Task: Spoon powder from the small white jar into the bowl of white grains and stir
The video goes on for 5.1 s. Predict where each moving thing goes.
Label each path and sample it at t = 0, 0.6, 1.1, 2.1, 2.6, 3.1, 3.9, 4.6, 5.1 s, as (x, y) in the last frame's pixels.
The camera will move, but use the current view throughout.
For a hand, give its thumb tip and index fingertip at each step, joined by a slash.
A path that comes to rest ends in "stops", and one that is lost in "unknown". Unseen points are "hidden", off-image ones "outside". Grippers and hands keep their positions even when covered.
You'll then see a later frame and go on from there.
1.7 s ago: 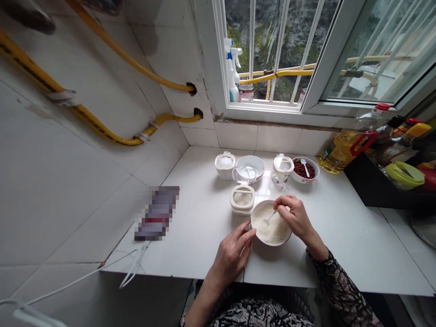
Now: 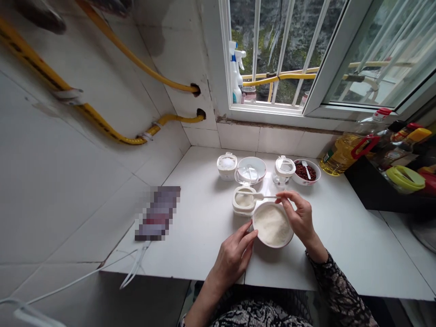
small white plastic spoon: (266, 196) (270, 217) (274, 214) (258, 194) (271, 206) (270, 215) (273, 213) (253, 200) (266, 215)
right hand: (282, 198)/(276, 198) (278, 209)/(273, 215) (285, 203)/(281, 206) (273, 198)/(266, 196) (284, 199)/(278, 202) (281, 206)/(275, 211) (283, 202)/(280, 205) (268, 202)/(258, 204) (275, 207)/(270, 213)

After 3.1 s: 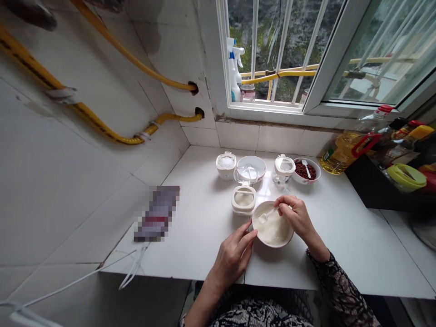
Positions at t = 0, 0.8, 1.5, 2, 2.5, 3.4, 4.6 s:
small white plastic spoon: (269, 214) (272, 212) (252, 200) (266, 214) (271, 213) (265, 199) (273, 219)
right hand: (280, 205)/(275, 210) (283, 201)/(279, 205) (267, 202)/(257, 204) (275, 207)/(270, 213) (282, 202)/(278, 206) (278, 194)/(274, 195) (283, 206)/(278, 212)

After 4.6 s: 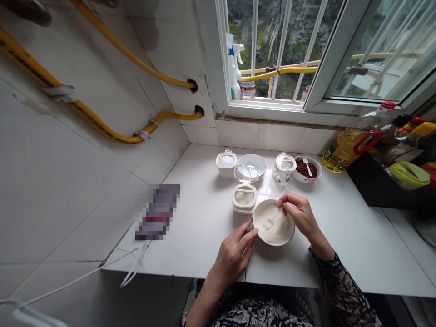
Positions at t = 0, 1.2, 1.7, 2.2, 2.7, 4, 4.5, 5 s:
small white plastic spoon: (274, 217) (273, 215) (263, 193) (258, 193) (266, 216) (271, 207) (251, 199) (277, 218)
right hand: (284, 204)/(279, 211) (283, 203)/(279, 208) (277, 191)/(274, 192) (276, 195)/(268, 194) (275, 209)/(269, 215) (283, 197)/(279, 199) (267, 201)/(255, 203) (283, 207)/(279, 215)

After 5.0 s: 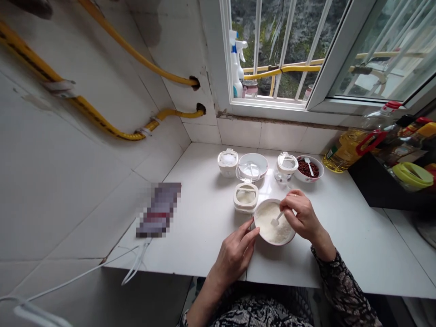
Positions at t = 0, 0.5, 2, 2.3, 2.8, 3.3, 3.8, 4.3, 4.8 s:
small white plastic spoon: (279, 217) (276, 219) (255, 195) (273, 208) (275, 214) (276, 214) (269, 197) (259, 193) (270, 215)
right hand: (285, 207)/(281, 215) (285, 206)/(280, 212) (270, 198)/(259, 200) (286, 198)/(280, 204) (285, 204)/(280, 210) (287, 201)/(283, 205) (283, 193)/(278, 194) (276, 197)/(267, 198) (277, 208)/(272, 214)

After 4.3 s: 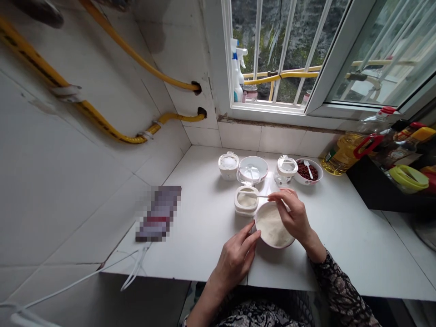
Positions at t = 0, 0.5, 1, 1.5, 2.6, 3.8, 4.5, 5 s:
small white plastic spoon: (260, 196) (270, 218) (273, 215) (274, 213) (273, 214) (276, 214) (257, 197) (273, 211)
right hand: (277, 199)/(268, 201) (278, 210)/(273, 217) (285, 204)/(281, 208) (285, 203)/(281, 206) (283, 206)/(277, 211) (286, 203)/(283, 206) (270, 199)/(262, 200) (284, 204)/(279, 209)

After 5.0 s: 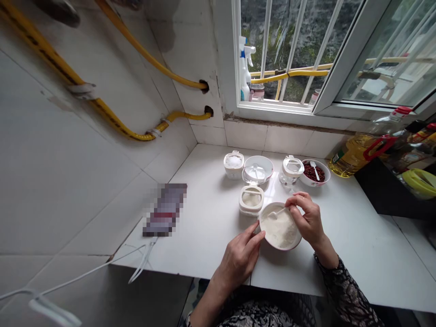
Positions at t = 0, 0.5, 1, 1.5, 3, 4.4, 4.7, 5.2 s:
small white plastic spoon: (279, 213) (279, 218) (281, 215) (272, 199) (279, 215) (273, 221) (278, 217) (280, 212)
right hand: (289, 205)/(284, 211) (291, 208)/(285, 214) (293, 204)/(289, 208) (286, 196)/(281, 196) (291, 204)/(287, 207) (281, 214)/(276, 219) (289, 208)/(285, 213) (292, 203)/(289, 206)

